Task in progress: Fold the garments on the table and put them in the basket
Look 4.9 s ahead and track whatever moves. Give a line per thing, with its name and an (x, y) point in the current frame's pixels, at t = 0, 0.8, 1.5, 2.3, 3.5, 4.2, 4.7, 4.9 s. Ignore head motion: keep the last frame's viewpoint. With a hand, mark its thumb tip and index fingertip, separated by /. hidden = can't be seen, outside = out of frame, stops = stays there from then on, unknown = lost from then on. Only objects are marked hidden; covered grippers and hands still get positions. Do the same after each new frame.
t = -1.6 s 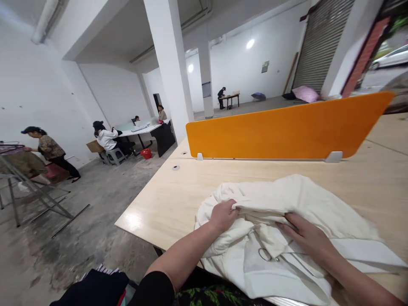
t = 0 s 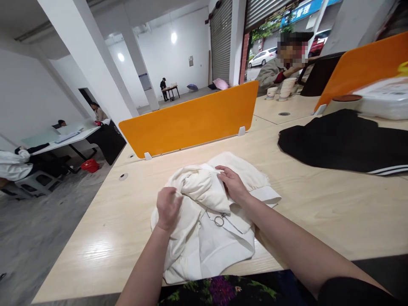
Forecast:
white zip-up jacket: (207, 212) (205, 213) (208, 212) (209, 204) (200, 208) (197, 212) (171, 227) (178, 227)
left hand: (181, 196)/(176, 191) (177, 189)/(178, 195) (189, 195)/(189, 183) (202, 194)/(200, 195) (152, 208)/(155, 202) (152, 245)/(150, 226) (166, 173)/(175, 165) (191, 188)/(202, 175)
right hand: (216, 175)/(216, 169) (216, 175)/(217, 165) (211, 188)/(200, 184) (206, 188)/(204, 193) (223, 179)/(217, 176) (219, 184)/(216, 178) unknown

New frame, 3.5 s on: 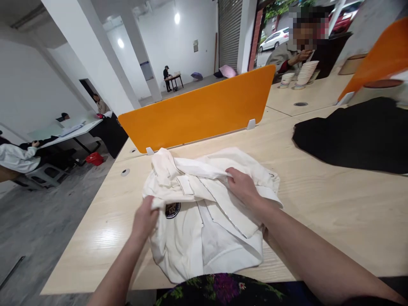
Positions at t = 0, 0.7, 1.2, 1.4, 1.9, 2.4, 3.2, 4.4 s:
white zip-up jacket: (204, 208) (201, 210) (177, 223) (185, 222) (185, 213) (210, 210) (224, 217) (197, 176)
left hand: (153, 207)/(156, 201) (154, 244)/(151, 225) (167, 171)/(178, 162) (195, 189)/(207, 174) (206, 288)/(204, 249) (116, 244)/(124, 246) (139, 255)/(143, 257) (135, 153)/(133, 149)

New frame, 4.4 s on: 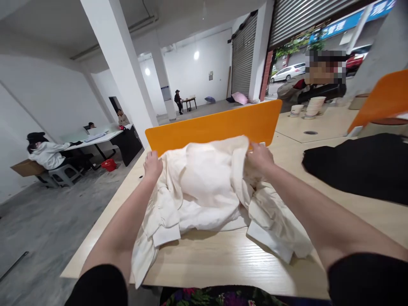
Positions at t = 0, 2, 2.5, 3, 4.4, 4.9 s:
white zip-up jacket: (210, 187) (234, 214) (231, 213) (227, 213) (214, 222) hidden
left hand: (160, 159)/(159, 155) (162, 232)/(164, 230) (127, 202)/(125, 208) (156, 206)/(157, 212) (165, 233)/(164, 219) (158, 232)/(159, 218)
right hand: (246, 158)/(246, 153) (258, 280)/(248, 257) (243, 277)/(231, 268) (246, 269)/(236, 275) (202, 189)/(201, 189) unknown

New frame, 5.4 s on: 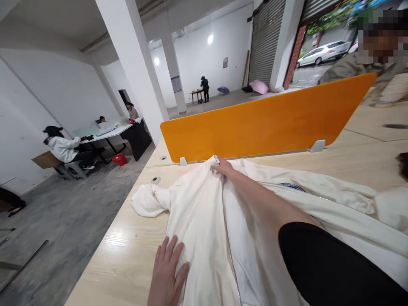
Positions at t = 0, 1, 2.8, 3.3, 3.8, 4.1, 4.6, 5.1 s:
white zip-up jacket: hidden (253, 242) (247, 254) (250, 240) (243, 228) (239, 228) (241, 225) (254, 229)
left hand: (180, 264)/(182, 245) (179, 188)/(177, 182) (251, 295)/(257, 265) (248, 297)/(275, 288) (246, 281)/(267, 279) (259, 293)/(273, 285) (263, 300)/(271, 287) (250, 291)/(267, 285)

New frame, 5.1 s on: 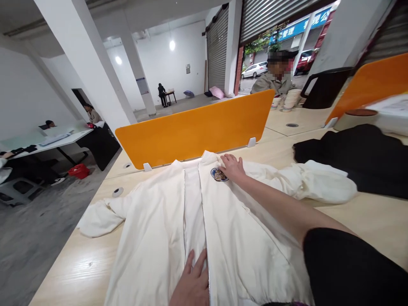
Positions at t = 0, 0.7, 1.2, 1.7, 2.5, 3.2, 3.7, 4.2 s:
white zip-up jacket: (201, 221) (201, 221) (201, 221) (213, 222) (214, 220) (217, 221) (218, 224) (218, 225)
left hand: (208, 280)/(220, 270) outside/(243, 285) outside outside outside outside outside outside
right hand: (222, 166)/(221, 158) (259, 190)/(252, 184) outside (271, 304)/(262, 303) outside outside outside outside

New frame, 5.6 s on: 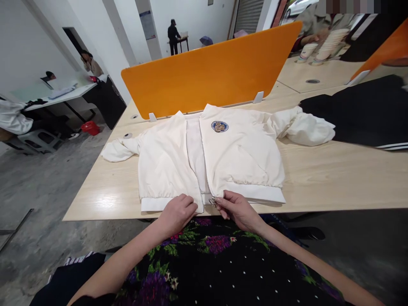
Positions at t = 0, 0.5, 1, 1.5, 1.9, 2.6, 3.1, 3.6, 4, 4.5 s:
left hand: (196, 210)/(196, 211) (194, 191)/(197, 193) (199, 198)/(203, 200) (196, 195)/(199, 196) (204, 197)/(206, 196) (205, 199)/(209, 196) (207, 203)/(212, 202) (207, 201)/(208, 200) (208, 202)/(209, 202) (205, 198)/(207, 198)
right hand: (216, 199)/(220, 205) (215, 196)/(217, 201) (211, 196)/(212, 201) (211, 196)/(213, 200) (215, 196)/(214, 200) (213, 194)/(213, 199) (214, 194)/(218, 201) (209, 205)/(210, 201) (210, 204)/(219, 213) (217, 196)/(214, 186)

